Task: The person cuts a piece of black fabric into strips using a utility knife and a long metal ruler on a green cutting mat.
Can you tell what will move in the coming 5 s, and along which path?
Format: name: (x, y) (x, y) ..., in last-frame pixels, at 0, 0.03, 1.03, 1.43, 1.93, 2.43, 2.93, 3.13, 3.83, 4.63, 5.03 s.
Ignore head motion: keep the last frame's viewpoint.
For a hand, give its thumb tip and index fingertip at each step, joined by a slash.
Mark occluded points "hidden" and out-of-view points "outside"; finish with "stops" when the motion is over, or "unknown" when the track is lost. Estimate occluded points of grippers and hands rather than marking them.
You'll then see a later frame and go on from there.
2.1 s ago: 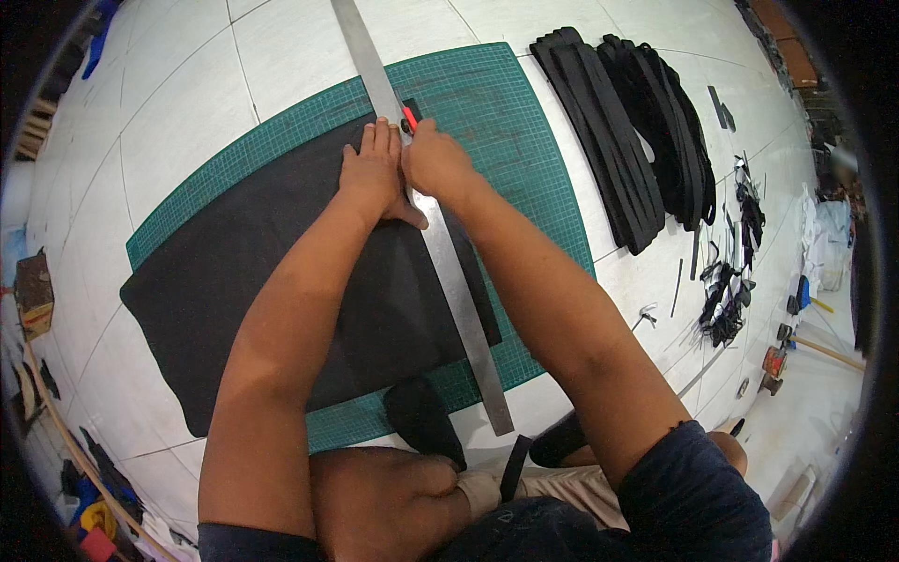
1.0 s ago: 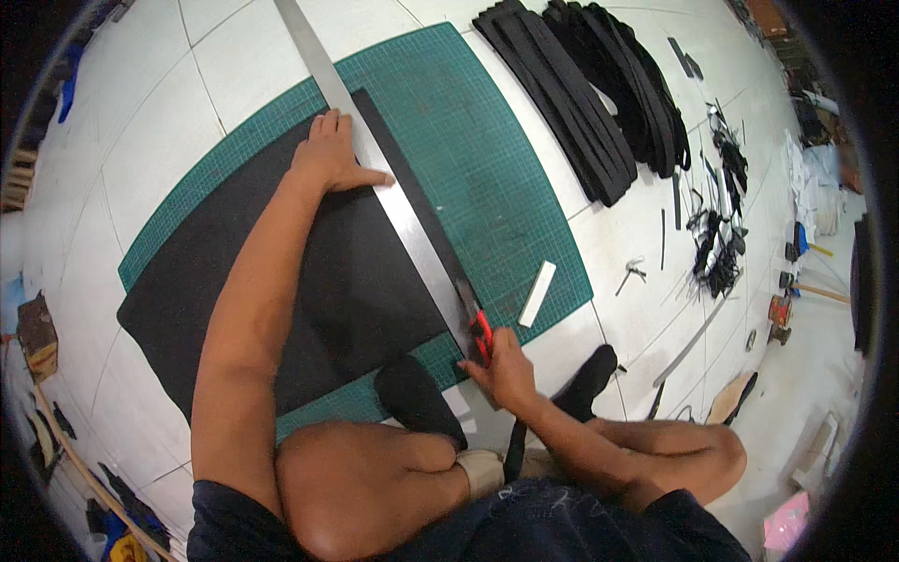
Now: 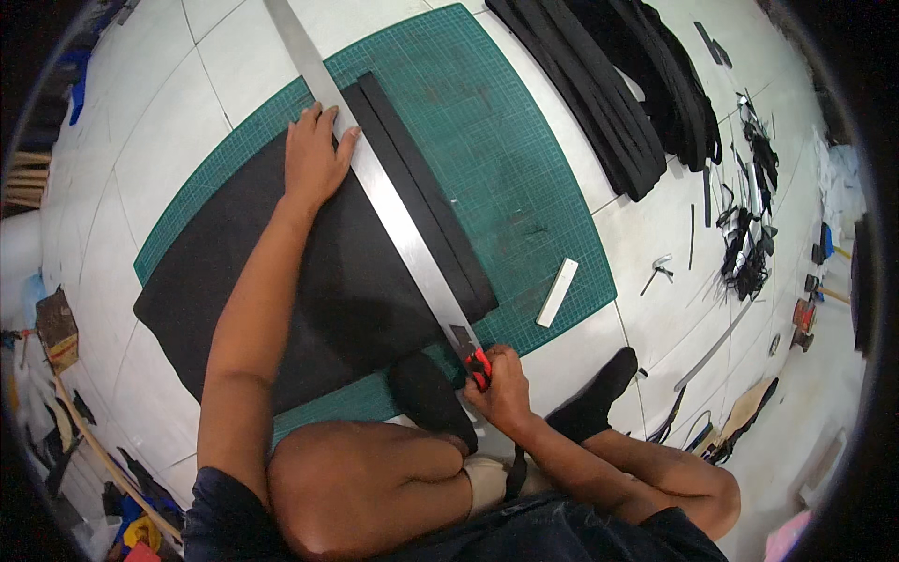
red utility knife: (476, 364) (479, 361) (471, 107) (394, 87) (394, 89) (532, 210) (520, 324) (519, 324) (555, 316) (362, 109) (383, 145)
long metal ruler: (385, 200) (386, 200) (390, 173) (383, 171) (382, 171) (404, 210) stops
small white rectangular spacer: (558, 292) (558, 292) (431, 155) (373, 127) (375, 127) (478, 250) (490, 340) (491, 342) (497, 346) stops
left hand: (354, 130)/(333, 106) (355, 132)/(334, 108) (378, 185)/(346, 107) (376, 190)/(340, 112) (376, 191)/(341, 114) (371, 184)/(339, 104) (367, 180)/(335, 102) (368, 180)/(337, 100) (369, 186)/(338, 102) stops
right hand: (471, 380)/(486, 354) (472, 379)/(488, 353) (438, 157)/(466, 133) (379, 125)/(407, 108) (374, 126)/(404, 113) (477, 247)/(499, 235) (494, 338)/(512, 331) (496, 338)/(513, 331) (530, 330)/(552, 323) (371, 136)/(387, 122) (396, 178)/(407, 161)

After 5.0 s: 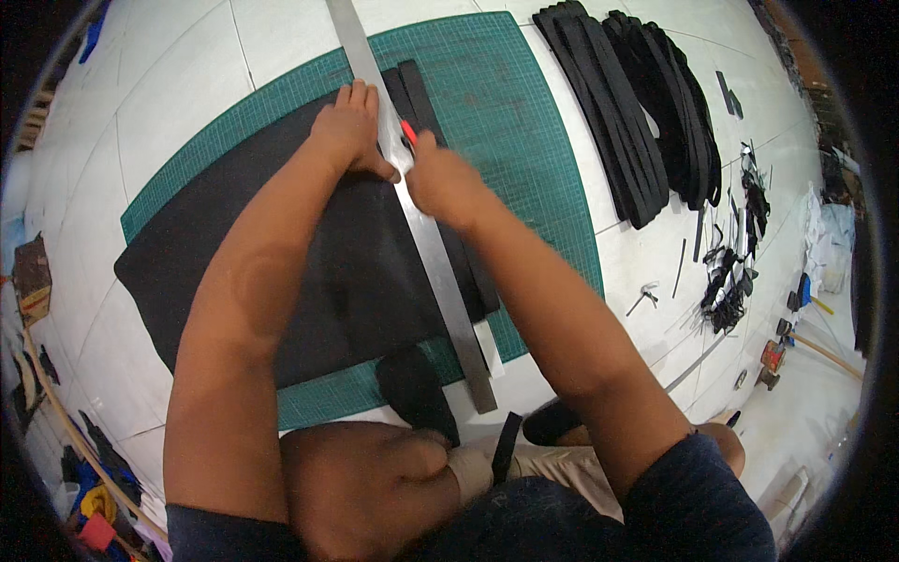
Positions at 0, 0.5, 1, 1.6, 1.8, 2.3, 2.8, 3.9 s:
red utility knife: (407, 133) (496, 362) (418, 100) (395, 105) (442, 232) (516, 345) (545, 336) (445, 354)
long metal ruler: (413, 204) (415, 201) (416, 196) (413, 200) (413, 202) (408, 194) (387, 182) (385, 188)
left hand: (385, 180)/(367, 87) (384, 169)/(368, 79) (389, 177)/(371, 88) (390, 179)/(372, 90) (388, 179)/(368, 88) (395, 148)/(364, 84) (381, 78)/(374, 66) (376, 133)/(352, 92)
right hand: (415, 169)/(428, 154) (506, 393)/(515, 385) (421, 137)/(437, 130) (405, 138)/(422, 125) (455, 269)/(467, 251) (514, 376)/(529, 367) (527, 351)/(538, 345) (444, 377)/(465, 354)

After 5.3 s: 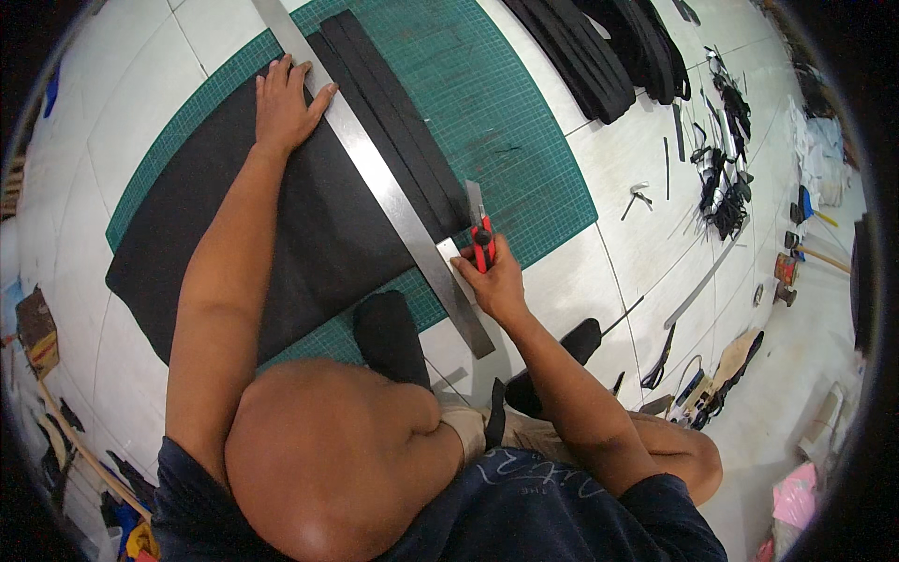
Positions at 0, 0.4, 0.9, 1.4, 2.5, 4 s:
red utility knife: (482, 237) (486, 239) (415, 66) (347, 22) (577, 163) (448, 261)
long metal ruler: (368, 160) (369, 162) (357, 137) (345, 123) (365, 150) (368, 161)
small white rectangular spacer: (457, 270) (457, 270) (376, 119) (331, 64) (539, 195) (536, 197)
left hand: (332, 87)/(307, 61) (331, 86)/(306, 59) (313, 82)/(304, 61) (310, 88)/(302, 65) (344, 117)/(300, 58) (338, 140)/(301, 55)
right hand: (456, 260)/(478, 248) (458, 262)/(479, 250) (381, 113)/(406, 96) (330, 57)/(356, 41) (540, 172)/(559, 175) (463, 292)/(472, 277)

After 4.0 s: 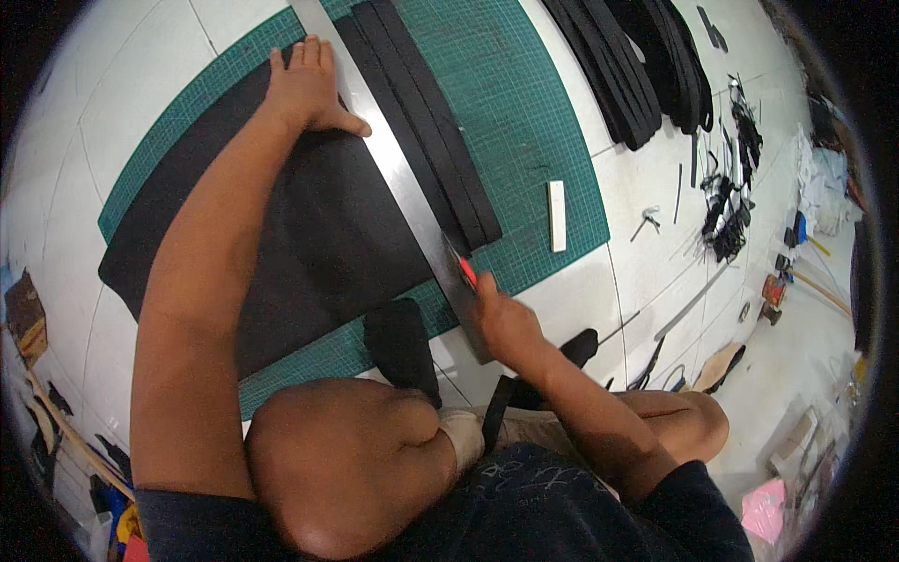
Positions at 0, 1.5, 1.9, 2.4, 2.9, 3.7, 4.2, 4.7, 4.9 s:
red utility knife: (466, 271) (466, 267) (473, 276) (446, 292) (557, 206) (384, 14) (370, 19) (387, 6) (483, 84)
long metal ruler: (391, 159) (389, 155) (386, 149) (361, 144) (362, 139) (360, 125) (358, 123) (373, 141) (375, 162)
small white rectangular spacer: (558, 215) (558, 215) (558, 215) (558, 215) (495, 158) (368, 72) (357, 72) (363, 64) (437, 146)
left hand: (360, 133)/(326, 36) (359, 135)/(326, 39) (360, 130)/(328, 36) (348, 121)/(310, 45) (341, 130)/(311, 49) (346, 136)/(311, 51) (345, 136)/(312, 53) (343, 129)/(314, 48) (333, 128)/(306, 47)
right hand: (480, 303)/(489, 288) (478, 299)/(487, 282) (463, 310)/(489, 290) (445, 320)/(462, 295) (532, 221)/(554, 218) (354, 56)/(386, 40) (344, 59)/(377, 43) (353, 50)/(385, 39) (430, 129)/(455, 121)

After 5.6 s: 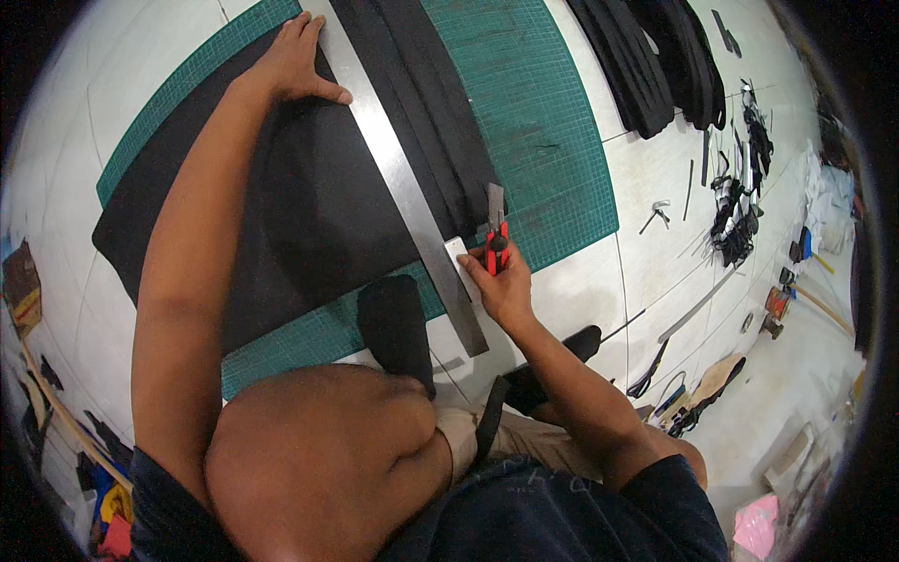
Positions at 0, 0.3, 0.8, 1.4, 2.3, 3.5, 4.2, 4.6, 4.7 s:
red utility knife: (496, 242) (500, 243) (500, 244) (496, 244) (337, 19) (385, 43) (364, 62) (479, 311) (482, 298)
small white rectangular spacer: (464, 270) (465, 271) (466, 272) (466, 273) hidden hidden hidden (521, 269) (521, 269)
right hand: (461, 261)/(478, 253) (467, 261)/(482, 252) (464, 262)/(481, 250) (471, 264)/(488, 257) (340, 45)/(360, 35) (387, 79)/(404, 74) (374, 102)/(389, 85) (488, 340)/(497, 323) (490, 333)/(502, 320)

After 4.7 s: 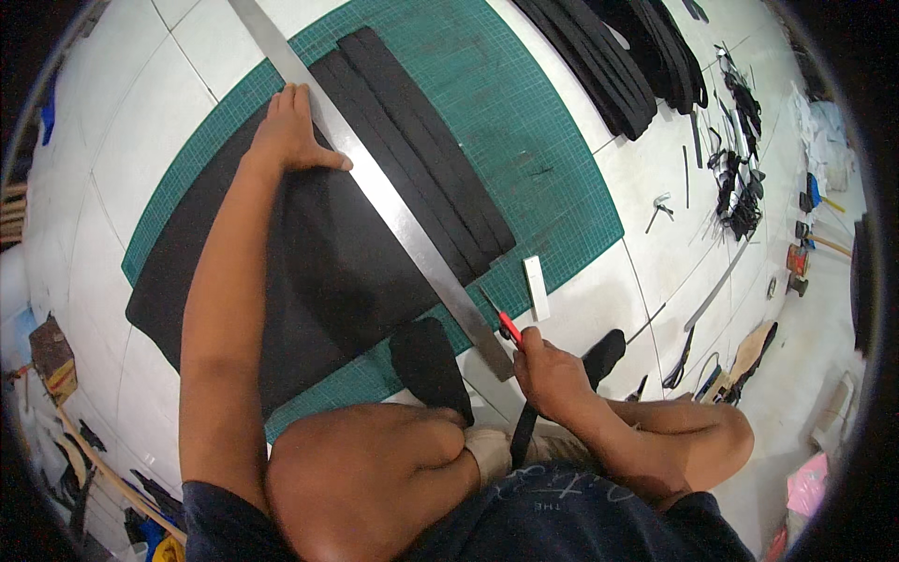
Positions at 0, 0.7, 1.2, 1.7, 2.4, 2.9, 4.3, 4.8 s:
red utility knife: (507, 326) (486, 304) (480, 147) (433, 106) (486, 226) (472, 301) (563, 263) (493, 278)
long metal ruler: (381, 191) (366, 174) (377, 189) (377, 189) (377, 189) (365, 164) (372, 193) (375, 200)
small white rectangular spacer: (537, 288) (537, 288) (537, 288) (537, 288) (537, 288) (537, 288) (535, 286) (469, 308)
black fabric sheet: (298, 260) (298, 260) (318, 252) (325, 256) (297, 258) (291, 268) stops
left hand: (338, 167)/(298, 82) (310, 63)/(300, 54) (288, 136)/(285, 112) (286, 274)/(275, 250) (309, 153)/(285, 113) (320, 125)/(293, 97) (326, 162)/(288, 92) (328, 163)/(287, 91)
right hand: (519, 357)/(529, 343) (485, 326)/(493, 313) (469, 181)/(484, 163) (423, 139)/(436, 122) (466, 255)/(492, 235) (464, 324)/(480, 298) (529, 277)/(553, 272) (464, 297)/(488, 282)

